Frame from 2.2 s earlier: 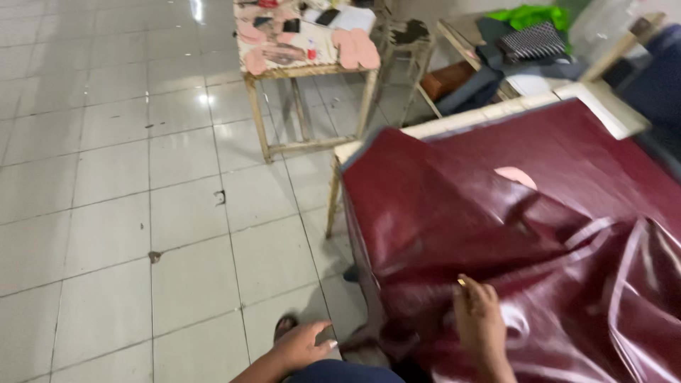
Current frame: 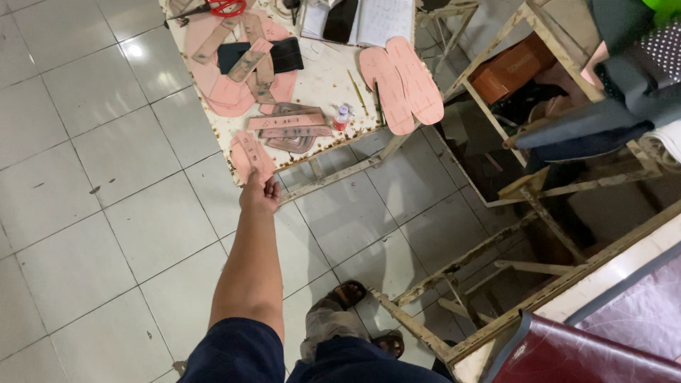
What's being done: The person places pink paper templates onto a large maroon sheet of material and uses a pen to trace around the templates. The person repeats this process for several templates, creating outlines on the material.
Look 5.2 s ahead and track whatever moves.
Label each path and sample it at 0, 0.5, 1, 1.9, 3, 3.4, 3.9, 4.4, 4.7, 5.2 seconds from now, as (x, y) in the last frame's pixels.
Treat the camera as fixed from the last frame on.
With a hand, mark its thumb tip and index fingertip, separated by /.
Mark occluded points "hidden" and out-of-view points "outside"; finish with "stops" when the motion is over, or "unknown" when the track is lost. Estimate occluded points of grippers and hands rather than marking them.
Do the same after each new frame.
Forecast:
large glossy maroon sheet: (596, 346) (596, 346) (596, 346) (596, 346) (596, 346) (596, 346) (596, 346) (596, 346) (596, 346) outside
stack of pink paper templates: (251, 157) (242, 163) (272, 155) outside outside outside outside outside outside outside
left hand: (254, 158)/(259, 164) (241, 166)/(244, 170) (265, 165)/(257, 165) outside outside outside outside outside outside outside

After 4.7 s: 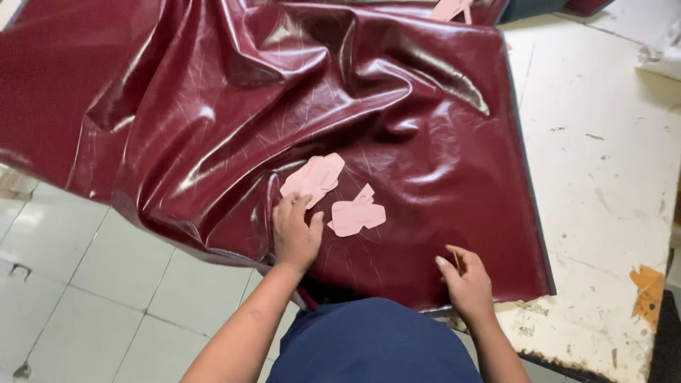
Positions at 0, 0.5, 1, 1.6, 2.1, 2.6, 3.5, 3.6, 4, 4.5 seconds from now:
large glossy maroon sheet: (282, 138) (288, 133) (293, 139) (293, 144) (296, 149) (336, 146) (385, 196) stops
thin gold pen: (458, 261) (470, 280) (488, 285) (535, 282) (539, 267) (547, 270) (543, 273) (535, 271) (540, 273) hidden
stack of pink paper templates: (313, 179) (330, 181) (316, 182) stops
wide notched pink template: hidden hidden (348, 201) (359, 202) (338, 199) (380, 199) (509, 260) (500, 258) stops
left hand: (322, 215)/(311, 195) (319, 211)/(312, 189) (328, 212)/(324, 203) (335, 213)/(328, 202) (325, 213)/(302, 204) (370, 218)/(366, 213) (469, 278)/(462, 249) (470, 279)/(462, 249) (467, 279)/(462, 250) (489, 283)/(479, 247)
right hand: (441, 258)/(450, 247) (451, 285)/(474, 265) (474, 284)/(481, 265) (519, 278)/(519, 266) (527, 265)/(533, 254) (529, 268)/(538, 252) (528, 273)/(525, 261) (523, 272)/(524, 259) (526, 275)/(526, 255) (542, 286)/(531, 275)

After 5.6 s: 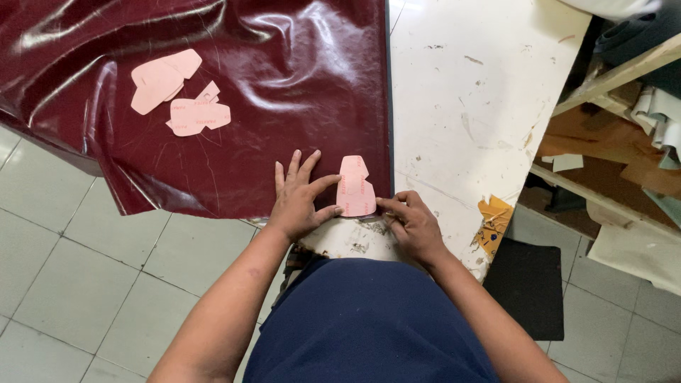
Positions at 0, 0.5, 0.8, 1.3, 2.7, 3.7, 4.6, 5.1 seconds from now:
thin gold pen: hidden hidden hidden (385, 196) (394, 209) (386, 212) stops
right hand: (386, 215)/(378, 202) (384, 220)/(379, 202) (385, 217)/(383, 200) (370, 199)/(377, 179) (386, 208)/(381, 191) (380, 212)/(373, 194) stops

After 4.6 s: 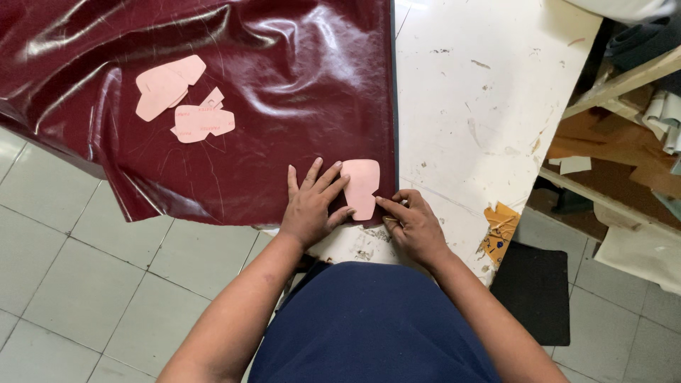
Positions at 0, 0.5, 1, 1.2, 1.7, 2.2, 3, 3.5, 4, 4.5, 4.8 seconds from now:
thin gold pen: (389, 217) (391, 218) hidden hidden hidden hidden hidden hidden hidden (359, 201) (311, 198)
wide notched pink template: (361, 188) (360, 188) (359, 188) (358, 188) (357, 189) (356, 188) (355, 189) (356, 188) (356, 189) (337, 185) (283, 184)
left hand: (354, 213)/(347, 177) (355, 213)/(346, 177) (355, 212)/(347, 178) (353, 211)/(347, 177) (355, 212)/(348, 176) (356, 210)/(348, 176) (355, 211)/(348, 175) (355, 212)/(348, 176) (355, 211)/(348, 176) (289, 183)/(281, 163) (219, 211)/(190, 209)
right hand: (384, 218)/(377, 200) (383, 218)/(377, 201) (385, 218)/(378, 200) (385, 218)/(379, 199) (392, 211)/(399, 183) (392, 209)/(401, 181) (391, 210)/(400, 182) (391, 210)/(399, 182) (387, 210)/(391, 182) (353, 207)/(356, 184) (307, 203)/(306, 180)

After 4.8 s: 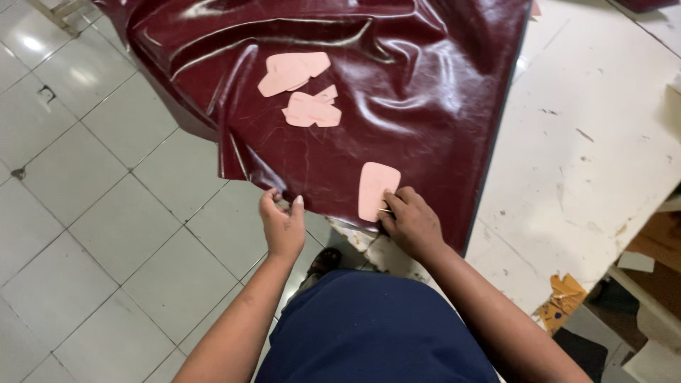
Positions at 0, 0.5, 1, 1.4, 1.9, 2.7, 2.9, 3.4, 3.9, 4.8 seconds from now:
large glossy maroon sheet: (325, 101) (325, 101) (325, 101) (307, 97) (319, 81) (315, 76) stops
thin gold pen: (385, 211) (344, 194) (390, 178) (427, 165) (472, 149) hidden hidden hidden hidden hidden
wide notched pink template: (377, 190) (324, 179) (323, 182) (344, 172) (344, 172) (360, 160) (360, 162) stops
left hand: (301, 196)/(274, 185) (290, 202)/(261, 187) (309, 190)/(315, 169) (318, 173)/(320, 144) (352, 158)/(350, 124) (352, 187)/(348, 144) (355, 186)/(349, 142) (357, 185)/(351, 144) (356, 187)/(350, 146) (358, 184)/(344, 139)
right hand: (381, 214)/(386, 193) (338, 206)/(343, 185) (339, 209)/(346, 190) (423, 188)/(451, 171) (458, 143)/(485, 125) (379, 188)/(388, 168) (377, 190)/(385, 169) (381, 190)/(389, 169) (377, 194)/(389, 170) (376, 194)/(389, 169)

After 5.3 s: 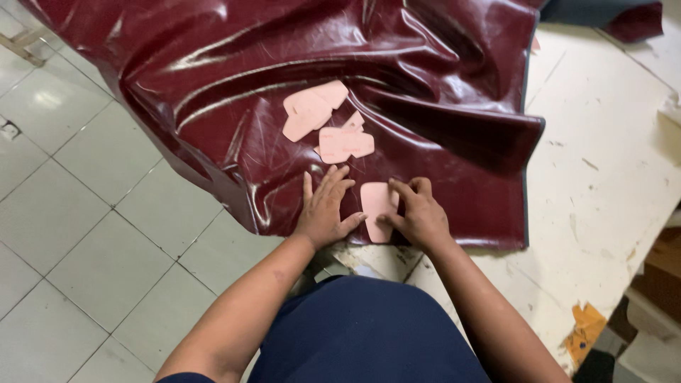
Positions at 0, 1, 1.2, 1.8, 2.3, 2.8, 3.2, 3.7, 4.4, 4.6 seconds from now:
wide notched pink template: (378, 211) (378, 97) stops
notched pink template with red print: (346, 145) (344, 147) (353, 156) (386, 187) (391, 135) stops
small notched pink template: hidden (305, 112) (313, 139) (313, 147) (370, 196) (384, 215) stops
left hand: (367, 214)/(352, 178) (296, 126)/(287, 113) (293, 159)/(299, 144) (301, 161)/(293, 129) (357, 207)/(357, 205) (366, 233)/(360, 199) stops
right hand: (380, 219)/(395, 181) (358, 159)/(372, 136) (372, 162)/(379, 153) (416, 186)/(416, 181) (393, 213)/(389, 209) (396, 223)/(405, 209) (391, 236)/(399, 211) stops

